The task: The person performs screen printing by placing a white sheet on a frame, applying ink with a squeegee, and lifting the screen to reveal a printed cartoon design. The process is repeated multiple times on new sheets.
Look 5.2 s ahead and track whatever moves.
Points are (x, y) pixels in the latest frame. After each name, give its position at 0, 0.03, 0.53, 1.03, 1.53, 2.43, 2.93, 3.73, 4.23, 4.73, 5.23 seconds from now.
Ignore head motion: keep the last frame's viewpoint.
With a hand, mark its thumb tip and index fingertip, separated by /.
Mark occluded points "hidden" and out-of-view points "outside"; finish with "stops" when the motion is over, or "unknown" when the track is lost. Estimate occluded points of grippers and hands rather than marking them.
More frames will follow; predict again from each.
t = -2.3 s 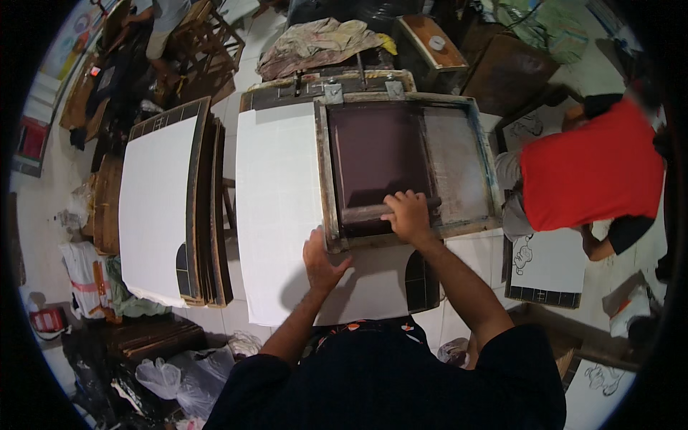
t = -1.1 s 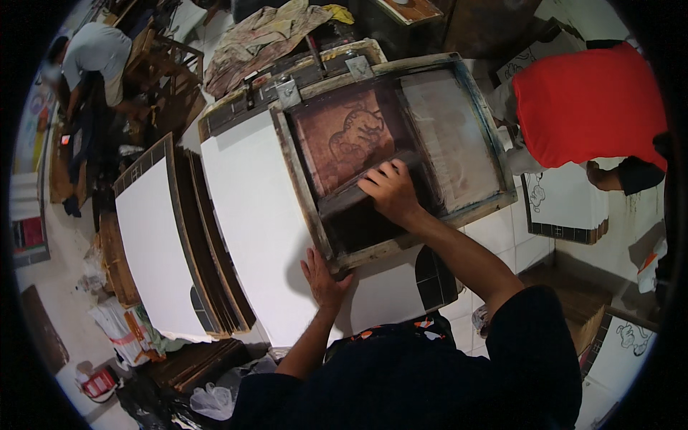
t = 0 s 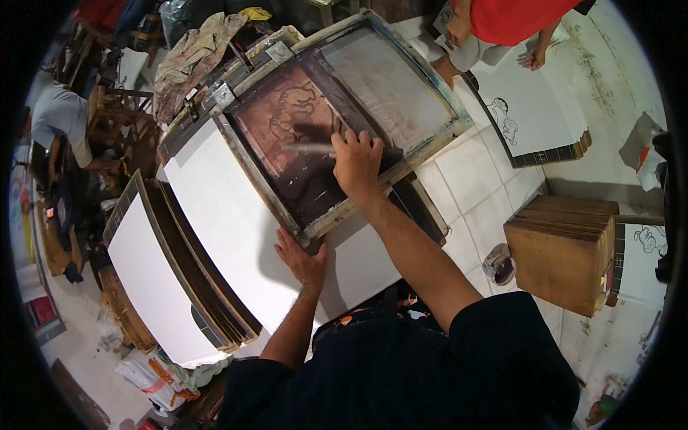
wooden squeegee: (331, 148) (330, 155) (339, 161) (273, 80) (270, 85) (347, 185) (342, 180) (322, 144) (328, 151) outside hidden
hinged screen printing frame: (339, 120) (339, 121) (335, 120) (337, 120) (337, 120) (335, 120) (332, 119) (332, 117) (275, 108) (206, 6) outside
left hand: (324, 240)/(282, 228) (324, 240)/(282, 228) (330, 236)/(287, 222) (337, 243)/(291, 228) (340, 246)/(291, 230) (326, 232)/(285, 219) (322, 236)/(280, 222) (321, 242)/(281, 226) (290, 219)/(203, 213) (216, 304)/(208, 305) (237, 325)/(218, 319)
right hand: (335, 148)/(337, 141) (334, 154)/(336, 149) (335, 169)/(331, 155) (270, 86)/(267, 78) (274, 84)/(263, 79) (355, 191)/(343, 181) (342, 184)/(335, 172) (330, 144)/(319, 137) (312, 171)/(324, 122) unknown

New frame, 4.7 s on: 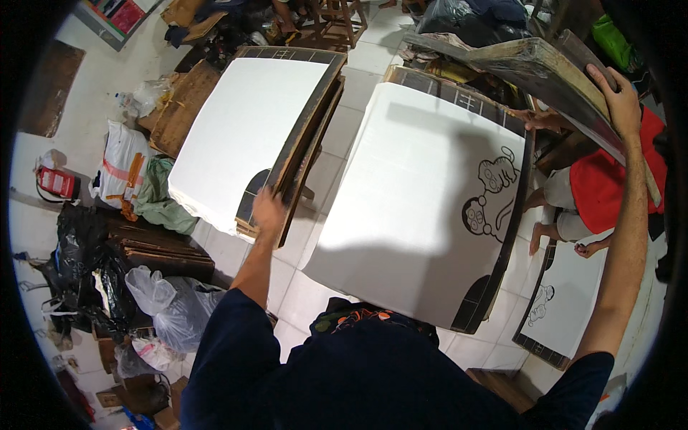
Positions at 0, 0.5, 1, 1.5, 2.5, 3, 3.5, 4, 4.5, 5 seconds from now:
wooden squeegee: (589, 64) (582, 40) hidden hidden hidden hidden hidden (577, 48) (509, 217) (473, 221)
hinged screen printing frame: (543, 84) (555, 72) (574, 84) (572, 86) (565, 89) (561, 86) (562, 70) (576, 95) (532, 185) (498, 192)
board with white sheet: (249, 140) (249, 138) (266, 133) (393, 216) (424, 205) (424, 201) (415, 193) stops
left hand: (279, 194)/(269, 186) (262, 224)/(254, 203) (314, 198)/(329, 171) (308, 269)/(287, 260) (331, 235)/(302, 229) (329, 222)/(299, 214) (306, 156)/(268, 162) (408, 177)/(385, 149) (429, 187)/(448, 194) (486, 302)/(497, 298)
right hand: (591, 69)/(609, 67) (588, 47)/(597, 51) (579, 36)/(592, 49) (576, 16)/(590, 28) (577, 17)/(590, 33) (576, 3)/(588, 14) (581, 31)/(595, 49) (573, 55)/(590, 49) (489, 217)/(510, 209) (466, 223)/(477, 214)

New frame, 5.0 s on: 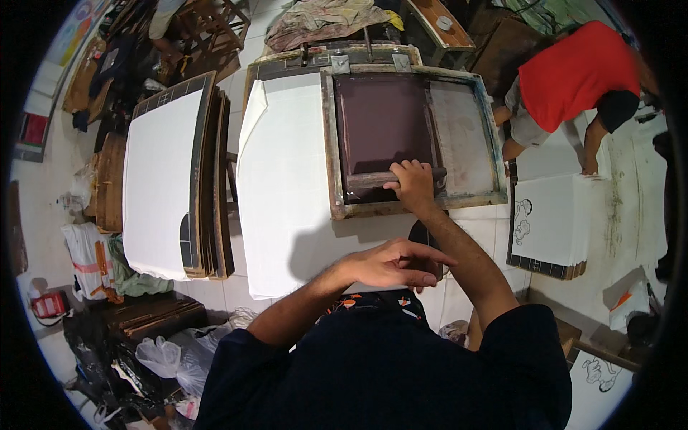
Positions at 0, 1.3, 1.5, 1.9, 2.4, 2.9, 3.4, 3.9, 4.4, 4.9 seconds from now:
wooden squeegee: (393, 178) (384, 108) (383, 94) (385, 106) (397, 196) (398, 187) (378, 70) (398, 201) (414, 124) (428, 16)
hinged screen printing frame: (411, 138) (408, 143) (408, 143) (406, 142) (412, 140) (413, 137) (410, 138) (413, 135) (449, 48) (424, 3)
left hand: (421, 272)/(437, 262) (354, 234)/(326, 199) (352, 235)/(326, 201) (352, 232)/(327, 197) (354, 221)/(328, 189) (355, 219)/(321, 186) (350, 227)/(319, 193) (353, 218)/(324, 183) (232, 141)/(212, 121) (207, 261)/(195, 249)
right hand: (386, 184)/(394, 170) (387, 112)/(381, 102) (385, 99)/(381, 90) (384, 110)/(382, 98) (398, 206)/(395, 192) (394, 192)/(394, 177) (380, 75)/(378, 64) (398, 216)/(399, 200) (410, 6)/(460, 7) outside

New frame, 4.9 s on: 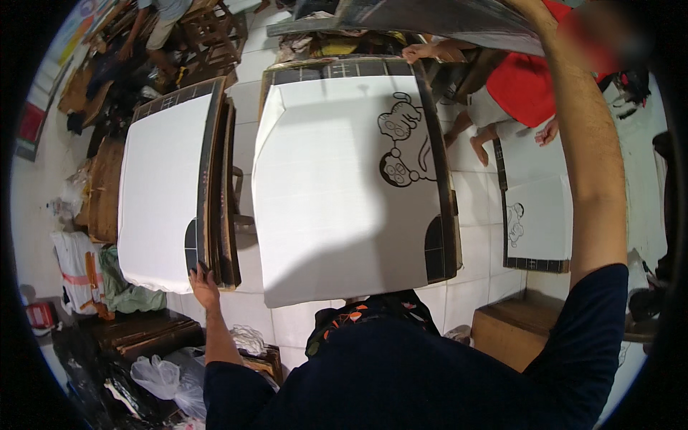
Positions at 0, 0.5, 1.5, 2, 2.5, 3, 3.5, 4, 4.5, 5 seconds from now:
wooden squeegee: (449, 33) outside hidden hidden hidden hidden (411, 189) (411, 186) (388, 95) (387, 92)
hinged screen printing frame: (451, 21) (434, 9) (451, 8) (455, 20) (457, 27) (470, 41) (426, 142) (420, 146) (415, 148) (414, 150)
board with white sheet: (167, 185) (169, 196) (291, 195) (346, 184) (344, 183) (333, 179) stops
left hand: (210, 273)/(198, 260) (213, 270)/(217, 243) (236, 280)/(235, 295) (281, 253)/(254, 258) (276, 250)/(247, 256) (316, 201)/(279, 189) (344, 208)/(355, 215) (371, 233)/(344, 198) (371, 241)/(342, 205) (371, 243)/(342, 207)
right hand: outside outside outside outside outside outside/(467, 0) (397, 195)/(409, 181) (404, 190)/(408, 180) (388, 102)/(389, 95) (389, 95)/(386, 85)

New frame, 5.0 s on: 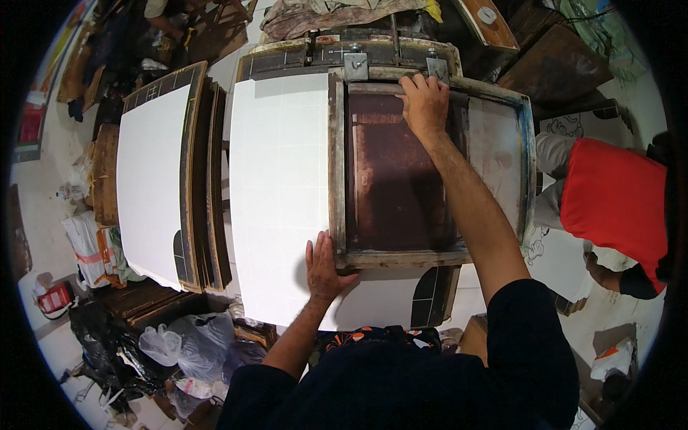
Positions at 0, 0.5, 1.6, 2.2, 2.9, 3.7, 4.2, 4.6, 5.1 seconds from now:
wooden squeegee: (403, 91) (406, 93) (413, 230) (409, 85) (415, 260) hidden hidden hidden hidden
hinged screen printing frame: (430, 170) (432, 169) (438, 181) (434, 170) (448, 189) (495, 23) (489, 8) (491, 6) (504, 9)
board with white sheet: (156, 181) (156, 181) (156, 181) (156, 181) (156, 181) (156, 181) (162, 189) (159, 192) (271, 212)
left hand: (358, 273)/(327, 237) (358, 273)/(327, 236) (355, 257)/(324, 225) (353, 263)/(324, 228) (357, 264)/(313, 222) (211, 262)/(201, 252) (210, 272)/(197, 258) (217, 258)/(221, 239) (235, 298)/(228, 301)
right hand: (406, 95)/(402, 82) (406, 98)/(406, 87) (409, 236)/(413, 224) (404, 96)/(411, 81) (406, 267)/(416, 253) unknown

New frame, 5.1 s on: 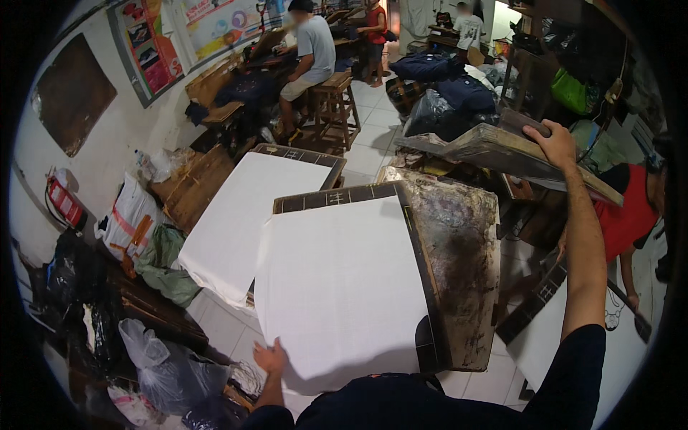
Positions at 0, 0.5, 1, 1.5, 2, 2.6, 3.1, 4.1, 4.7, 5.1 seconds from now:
wooden squeegee: (529, 125) (527, 120) (526, 162) (521, 208) (511, 253) (465, 287) (468, 234) (468, 258) (468, 294) (468, 290)
hinged screen printing frame: (516, 158) (530, 156) (536, 156) (534, 153) (511, 236) (483, 261) (477, 266) (475, 266) (482, 264) (483, 261)
board with white sheet: (346, 285) (384, 277) (413, 287) (412, 284) (404, 274) stops
left hand: (283, 337)/(269, 339) (300, 308)/(287, 318) (335, 316)/(311, 309) (334, 309)/(309, 300) (424, 249)/(439, 253) (423, 316)/(410, 285) (414, 328)/(406, 292) (415, 324)/(407, 291) (423, 312)/(409, 282) (422, 313)/(408, 281)
right hand: (526, 130)/(544, 124) (524, 127)/(542, 117) (522, 114)/(539, 114) (522, 108)/(536, 107) (487, 252)/(507, 240) (458, 292)/(464, 284) (464, 239)/(468, 233) (467, 266)/(467, 252) (466, 295)/(468, 285) (464, 292)/(467, 282)

